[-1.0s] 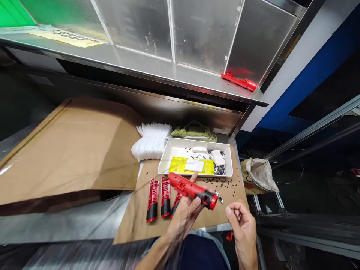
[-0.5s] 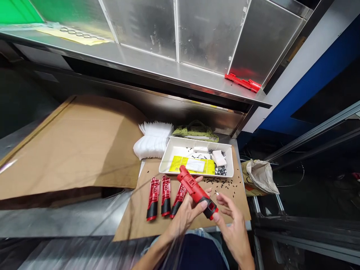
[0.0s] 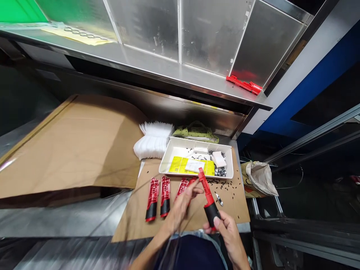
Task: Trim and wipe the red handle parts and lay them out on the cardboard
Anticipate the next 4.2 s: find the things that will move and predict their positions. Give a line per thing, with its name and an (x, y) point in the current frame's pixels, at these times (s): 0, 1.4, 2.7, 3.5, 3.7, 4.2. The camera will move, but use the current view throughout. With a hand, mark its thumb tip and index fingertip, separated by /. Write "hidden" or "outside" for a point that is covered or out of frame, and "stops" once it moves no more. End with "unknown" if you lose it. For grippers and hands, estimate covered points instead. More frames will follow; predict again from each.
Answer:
red and black handle part: (209, 198) (236, 156) (236, 156) (188, 201) (182, 201) (184, 191)

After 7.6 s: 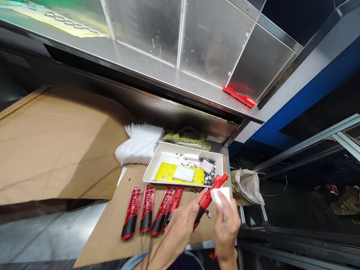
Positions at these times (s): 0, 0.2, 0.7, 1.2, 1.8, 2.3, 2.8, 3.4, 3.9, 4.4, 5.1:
red and black handle part: (204, 201) (205, 200) (206, 205) (209, 212) (207, 221) (197, 218) (188, 221) stops
red and black handle part: (174, 205) (174, 205) (174, 205) (174, 205) (174, 205) (174, 205) (174, 205) (183, 204) (183, 221) (188, 217) (194, 212)
white wiping pad: (221, 197) (219, 197) (228, 186) (234, 185) (230, 193) (228, 185) (211, 202) (219, 203) (205, 189) (215, 194) (192, 218)
right hand: (224, 199)/(222, 186) (222, 200)/(218, 188) (220, 200)/(216, 189) (230, 199)/(225, 185) (235, 201)/(230, 186) (226, 199)/(224, 185) (214, 204)/(213, 191) (221, 205)/(220, 190) (202, 206)/(199, 188) (209, 215)/(205, 198) (207, 214)/(201, 201)

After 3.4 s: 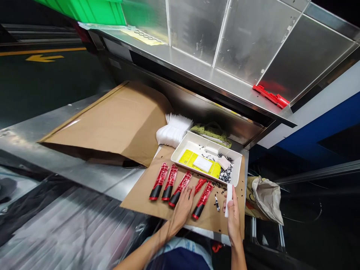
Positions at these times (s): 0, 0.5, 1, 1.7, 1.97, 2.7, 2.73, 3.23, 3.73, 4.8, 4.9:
red and black handle part: (197, 188) (189, 196) (191, 192) (194, 186) (195, 185) (198, 188) (196, 189) (196, 184) (192, 181) (194, 175) (193, 176)
white wiping pad: (229, 198) (218, 179) (227, 184) (202, 198) (205, 197) (237, 184) (231, 187) (237, 183) (231, 191) (232, 191) (231, 185)
left hand: (189, 202)/(195, 189) (193, 192)/(202, 190) unknown
right hand: (231, 201)/(232, 187) (213, 193)/(213, 176) (217, 201)/(216, 184) (215, 200)/(212, 185) (217, 200)/(211, 186) (232, 194)/(229, 180) (232, 194)/(229, 180) (235, 195)/(230, 181) (233, 198)/(228, 183) (234, 201)/(230, 185) (229, 196)/(224, 182)

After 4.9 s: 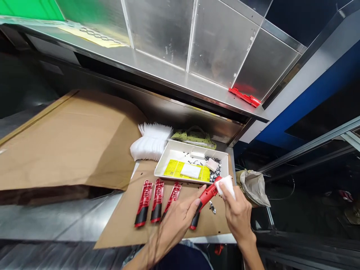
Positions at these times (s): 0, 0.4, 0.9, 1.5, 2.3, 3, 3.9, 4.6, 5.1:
red and black handle part: (206, 196) (203, 200) (192, 200) (186, 200) stops
red and black handle part: (172, 199) (172, 199) (172, 199) (171, 196) (195, 218) (196, 215) (201, 209) (197, 207) (197, 208)
white wiping pad: (225, 186) (217, 191) (223, 188) (229, 195) (217, 185) (207, 203) (202, 205) (219, 188) (217, 186)
right hand: (225, 198)/(218, 185) (218, 199)/(212, 187) (221, 196)/(220, 182) (228, 200)/(231, 184) (213, 202)/(205, 188) (212, 209)/(205, 197) (209, 206)/(203, 195) (214, 204)/(208, 191) (212, 201)/(206, 191)

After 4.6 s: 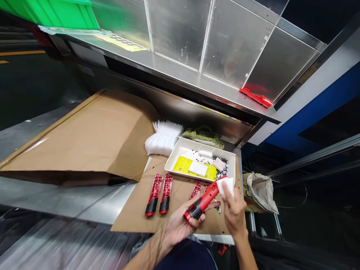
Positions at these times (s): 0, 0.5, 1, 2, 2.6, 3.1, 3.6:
red and black handle part: (204, 200) (204, 201) (205, 202) (203, 203) (205, 205) (192, 211) (179, 199)
white wiping pad: (226, 187) (224, 184) (224, 186) (227, 188) (234, 178) (226, 178) (225, 168)
left hand: (202, 194)/(214, 197) (201, 194)/(208, 196) (203, 194)/(208, 196) (203, 199)/(208, 204) (201, 199)/(210, 194) (191, 203)/(199, 195) (185, 207)/(184, 194)
right hand: (220, 201)/(216, 188) (219, 199)/(213, 188) (223, 195)/(217, 184) (227, 195)/(220, 184) (236, 187)/(231, 176) (225, 186)/(222, 176) (222, 172)/(225, 163)

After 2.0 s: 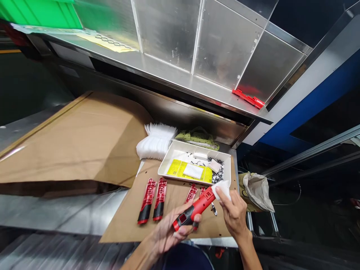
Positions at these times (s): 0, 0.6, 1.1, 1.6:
red and black handle part: (196, 208) (199, 210) (190, 214) (176, 202)
white wiping pad: (222, 190) (229, 179) (221, 179) (221, 169)
left hand: (197, 203)/(202, 208) (196, 203)/(205, 197) (185, 208)/(194, 199) (180, 211)/(179, 198)
right hand: (223, 197)/(215, 187) (231, 189)/(226, 178) (220, 188)/(217, 178) (217, 174)/(220, 165)

